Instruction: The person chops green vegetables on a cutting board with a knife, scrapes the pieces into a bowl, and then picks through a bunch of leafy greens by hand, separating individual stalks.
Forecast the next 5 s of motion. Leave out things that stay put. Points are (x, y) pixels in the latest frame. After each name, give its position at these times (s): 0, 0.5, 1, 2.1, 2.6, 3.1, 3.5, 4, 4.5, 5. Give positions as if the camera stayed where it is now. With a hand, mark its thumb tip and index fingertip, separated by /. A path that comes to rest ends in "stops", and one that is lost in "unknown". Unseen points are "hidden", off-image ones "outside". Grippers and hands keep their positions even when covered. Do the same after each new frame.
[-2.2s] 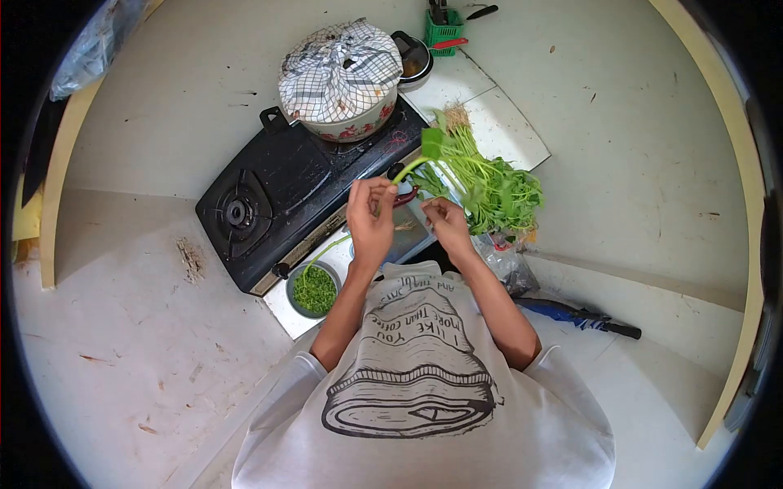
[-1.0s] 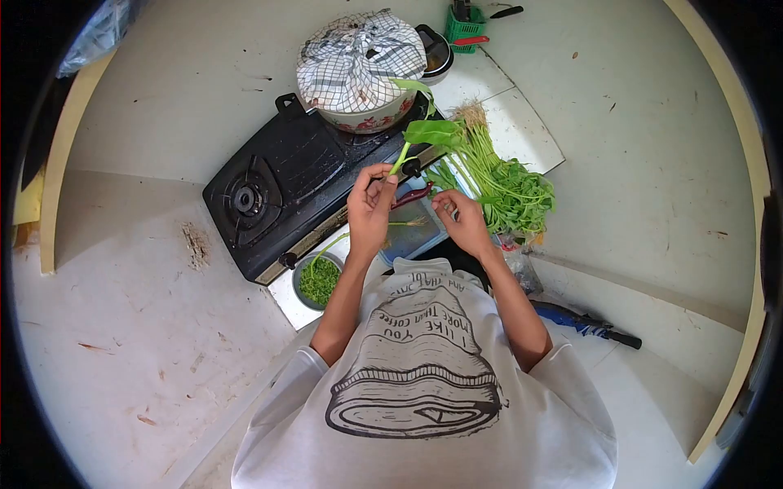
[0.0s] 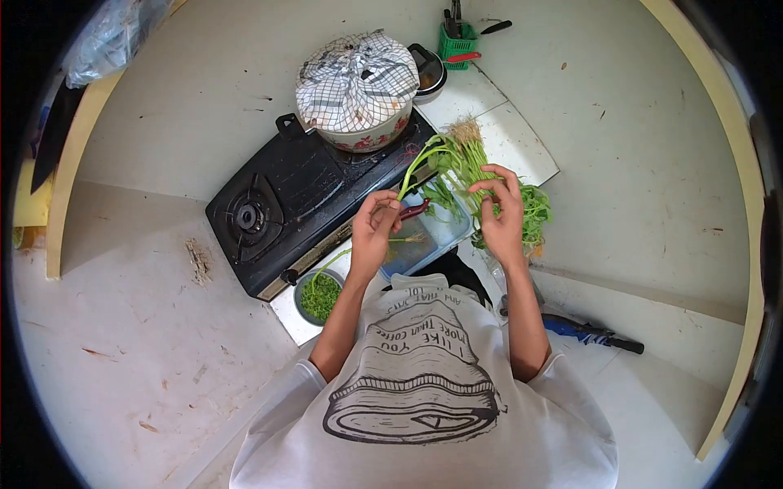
leafy green stalk: (403, 191) (426, 207) (427, 207) (434, 209) (427, 206) (387, 201) (376, 197) (390, 199) (412, 206) (427, 215)
left hand: (397, 205)/(399, 197) (418, 223)/(422, 208) (421, 222)/(426, 210) (429, 220)/(432, 219) (424, 219)/(426, 213) (383, 205)/(392, 201) (373, 202)/(381, 201) (387, 203)/(397, 196) (407, 219)/(414, 211) (423, 234)/(429, 223)
right hand: (487, 198)/(475, 187) (448, 198)/(441, 182) (443, 202)/(443, 194) (436, 223)/(440, 213) (458, 209)/(460, 207) (462, 210)/(461, 205) (452, 200)/(452, 194) (462, 206)/(464, 197) (438, 196)/(441, 184) (443, 204)/(445, 197)

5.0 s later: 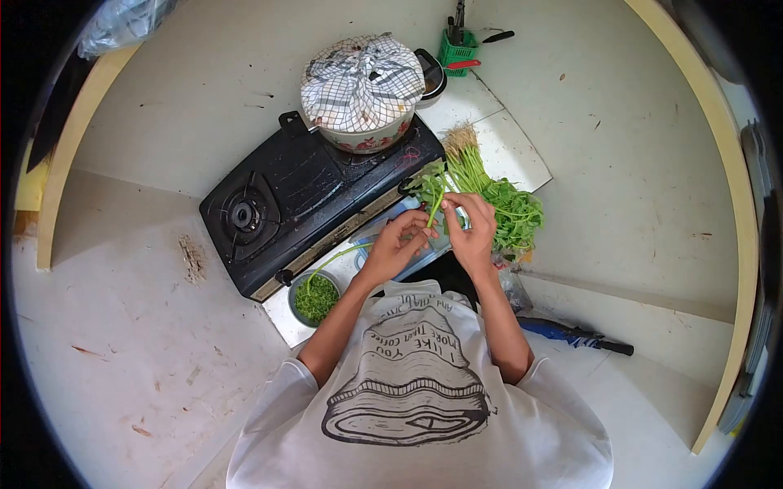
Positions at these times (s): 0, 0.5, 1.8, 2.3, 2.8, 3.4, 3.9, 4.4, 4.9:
leafy green stalk: (432, 216) (438, 217) (364, 186) (367, 191) (367, 197) (375, 199) (375, 201) (377, 197) (404, 204)
left hand: (427, 235)/(433, 224) (430, 239)/(436, 225) (357, 194)/(370, 184) (360, 196)/(373, 188) (360, 201)/(372, 193) (369, 202)/(383, 195) (369, 202)/(383, 196) (379, 200)/(386, 195) (425, 209)/(424, 203)
right hand: (447, 206)/(450, 199) (454, 210)/(455, 203) (464, 207)/(462, 201) (458, 195)/(459, 187) (456, 183)/(456, 179) (459, 218)/(459, 214) (443, 216)/(448, 212) (445, 214)/(444, 212) (430, 216)/(432, 213)

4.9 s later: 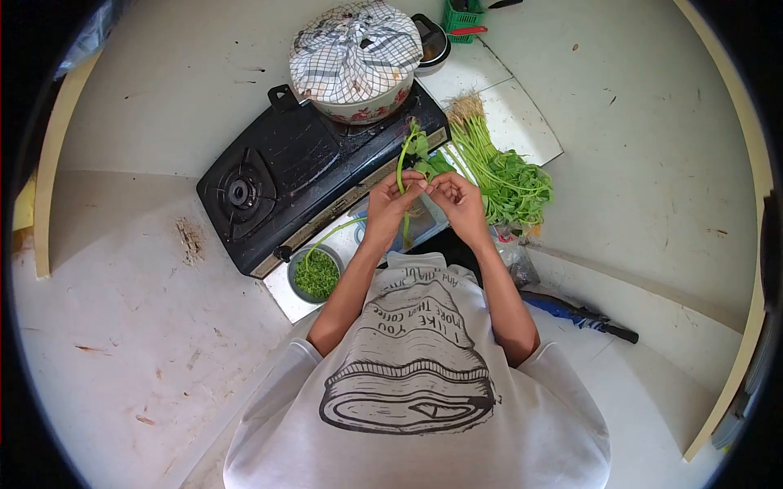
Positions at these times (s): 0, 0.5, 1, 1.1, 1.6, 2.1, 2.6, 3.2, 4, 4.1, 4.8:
leafy green stalk: (400, 178) (397, 181) (394, 183) (396, 183) (384, 178) (373, 183) (382, 177) (382, 177) (398, 171) (397, 171) (408, 178)
left hand: (423, 184)/(421, 177) (417, 188)/(418, 183) (413, 186)/(414, 183) (416, 188)/(416, 184) (395, 176)/(404, 175) (383, 181)/(392, 183) (376, 173)/(400, 181) (376, 174)/(396, 174) (394, 173)/(402, 169) (393, 174)/(400, 171) (408, 176)/(412, 178)
right hand: (429, 192)/(431, 188) (426, 192)/(426, 189) (435, 184)/(434, 180) (431, 186)/(430, 182) (460, 171)/(459, 169) (451, 163)/(450, 162) (439, 208)/(439, 205) (434, 205)/(435, 202) (414, 176)/(412, 159) (410, 176)/(409, 160) (421, 177)/(421, 172)

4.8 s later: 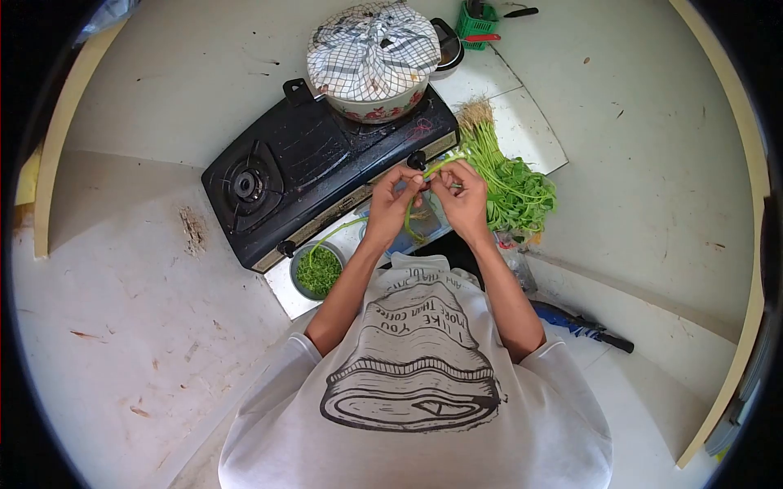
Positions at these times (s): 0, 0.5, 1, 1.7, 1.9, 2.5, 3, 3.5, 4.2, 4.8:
leafy green stalk: (422, 178) (401, 171) (401, 173) (410, 168) (416, 167) (422, 180) (425, 184) (412, 195) (398, 177) (391, 184)
left hand: (422, 177)/(425, 179) (396, 171)/(402, 169) (395, 174)/(403, 165) (404, 170)/(411, 164) (410, 171)/(417, 167) (419, 182)/(424, 181) (426, 183)/(431, 182) (427, 196)/(428, 190) (398, 170)/(406, 169) (394, 164)/(403, 163)
right hand: (434, 178)/(435, 173) (457, 194)/(456, 189) (466, 190)/(463, 182) (458, 168)/(461, 160) (448, 165)/(448, 149) (457, 179)/(457, 173) (458, 194)/(459, 183) (452, 200)/(453, 190) (476, 173)/(473, 168) (464, 188)/(464, 184)

